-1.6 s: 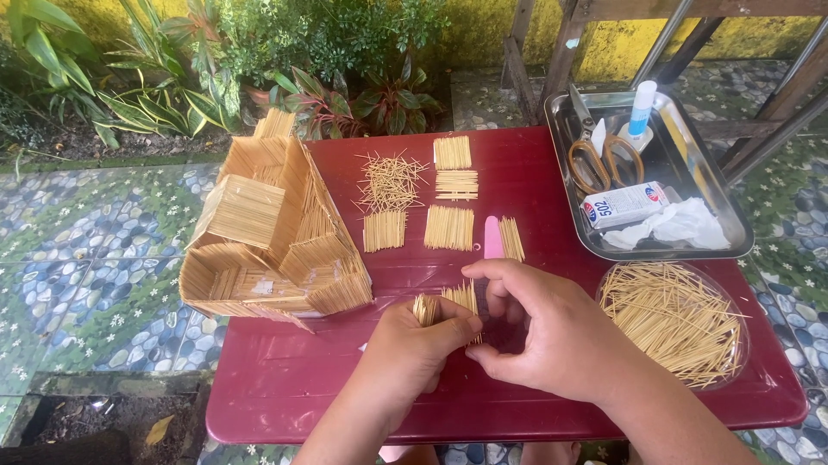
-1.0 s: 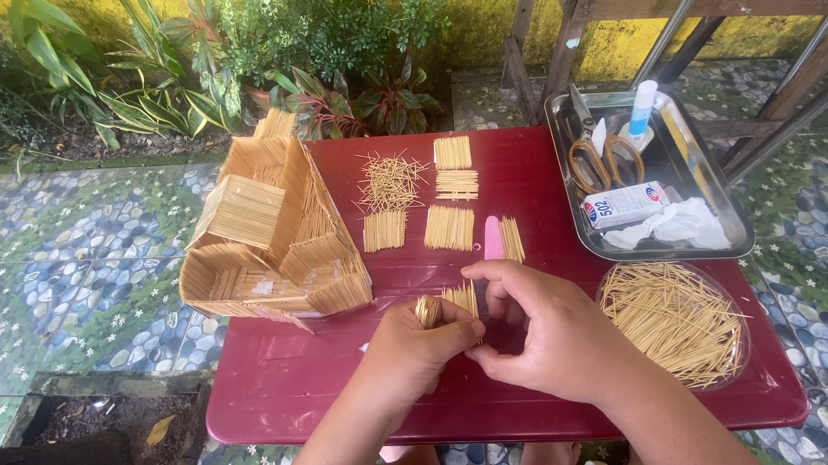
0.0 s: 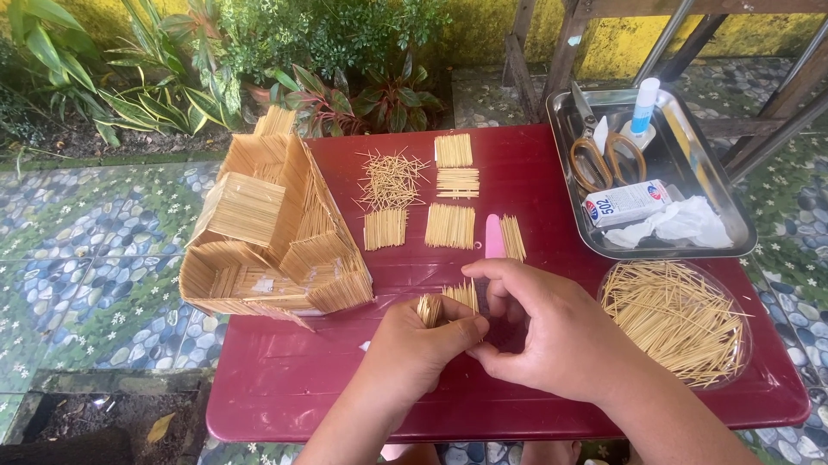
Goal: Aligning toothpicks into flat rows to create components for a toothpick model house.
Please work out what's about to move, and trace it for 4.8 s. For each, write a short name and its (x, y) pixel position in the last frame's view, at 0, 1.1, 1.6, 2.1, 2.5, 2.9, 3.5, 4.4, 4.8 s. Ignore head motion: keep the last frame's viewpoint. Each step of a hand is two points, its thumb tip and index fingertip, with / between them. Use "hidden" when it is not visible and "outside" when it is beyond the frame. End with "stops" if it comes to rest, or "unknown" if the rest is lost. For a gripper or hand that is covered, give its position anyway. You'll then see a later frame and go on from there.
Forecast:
bundle of toothpicks: (428, 309) (428, 309) (410, 305) (418, 311) (426, 314) (429, 313) (452, 326) (435, 317) (422, 307)
single toothpick: hidden hidden hidden hidden hidden hidden hidden (492, 323) (477, 303)
left hand: (483, 324)/(478, 333) (478, 317)/(476, 331) (435, 309)/(420, 330) (432, 317)/(413, 335) (437, 322)/(426, 335) (457, 329)/(466, 334) (475, 346)/(453, 354) (469, 331)/(495, 344) (479, 317)/(471, 327)
right hand: (477, 354)/(466, 276) (479, 354)/(467, 276) (473, 358)/(463, 268) (481, 338)/(468, 268) (483, 332)/(469, 269) (481, 326)/(465, 278) (470, 324)/(465, 325) (515, 298)/(530, 317) (483, 349)/(478, 268)

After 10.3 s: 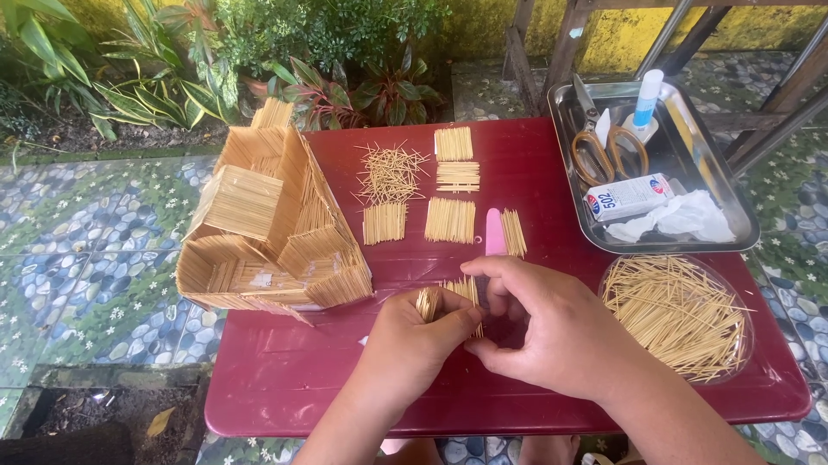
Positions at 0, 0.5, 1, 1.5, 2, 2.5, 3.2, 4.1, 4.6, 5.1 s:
bundle of toothpicks: (427, 302) (402, 298) (421, 305) (426, 305) (452, 321) (433, 309) (417, 298) stops
single toothpick: hidden hidden hidden hidden hidden (494, 298) (467, 307) (472, 306) stops
left hand: (477, 312)/(480, 325) (428, 308)/(404, 333) (437, 316)/(428, 320) (468, 320)/(475, 326) (475, 340)/(448, 348) (461, 333)/(483, 332) (472, 306)/(470, 315) stops
right hand: (477, 350)/(466, 272) (474, 346)/(465, 268) (478, 334)/(466, 269) (477, 337)/(461, 278) (469, 317)/(464, 311) (526, 273)/(522, 289) (480, 338)/(466, 277) (468, 357)/(456, 279) (470, 356)/(460, 274) (471, 353)/(463, 273)

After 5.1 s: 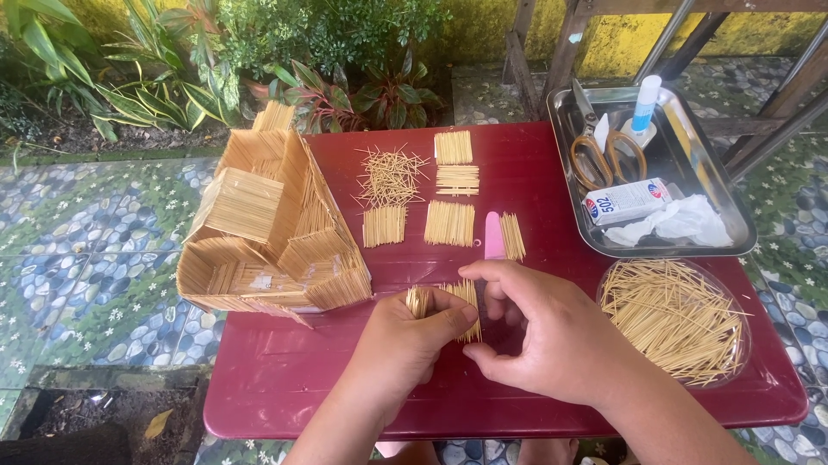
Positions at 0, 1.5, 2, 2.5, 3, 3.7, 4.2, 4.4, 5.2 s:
bundle of toothpicks: (418, 301) (421, 303) (408, 300) (413, 307) (420, 309) (450, 324) (431, 313) (426, 308) (417, 302)
single toothpick: hidden hidden hidden hidden hidden hidden (485, 308) (489, 324) (466, 313)
left hand: (473, 309)/(466, 319) (474, 312)/(472, 317) (443, 310)/(427, 331) (430, 324)/(402, 338) (434, 325)/(430, 329) (483, 346)/(450, 351) (466, 339)/(482, 337) (462, 321)/(480, 327) (474, 311)/(468, 323)
right hand: (472, 357)/(464, 277) (473, 356)/(464, 278) (471, 359)/(462, 269) (476, 344)/(463, 272) (478, 339)/(464, 273) (470, 322)/(466, 317) (516, 283)/(519, 302) (517, 296)/(524, 313) (469, 362)/(459, 277)

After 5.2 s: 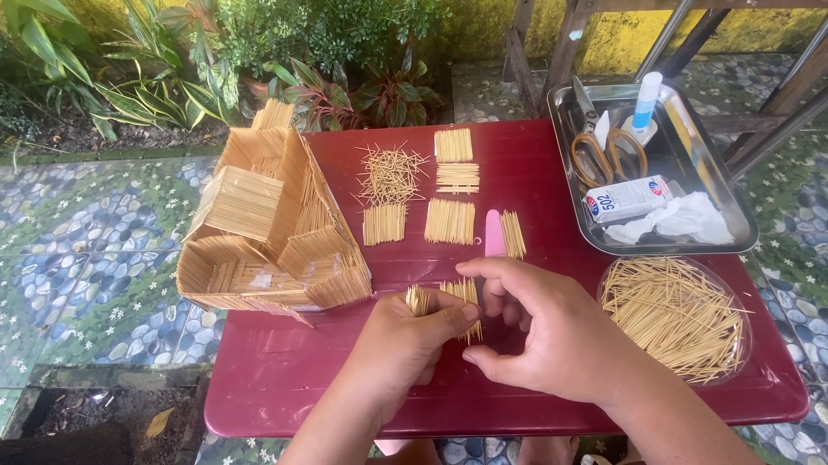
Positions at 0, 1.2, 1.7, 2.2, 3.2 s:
left hand: (475, 308)/(469, 320) (478, 315)/(467, 323) (479, 328)/(466, 341) (476, 328)/(469, 344) (468, 318)/(462, 313)
right hand: (470, 359)/(460, 274) (472, 357)/(462, 281) (476, 352)/(464, 276) (477, 352)/(464, 277) (516, 284)/(516, 286)

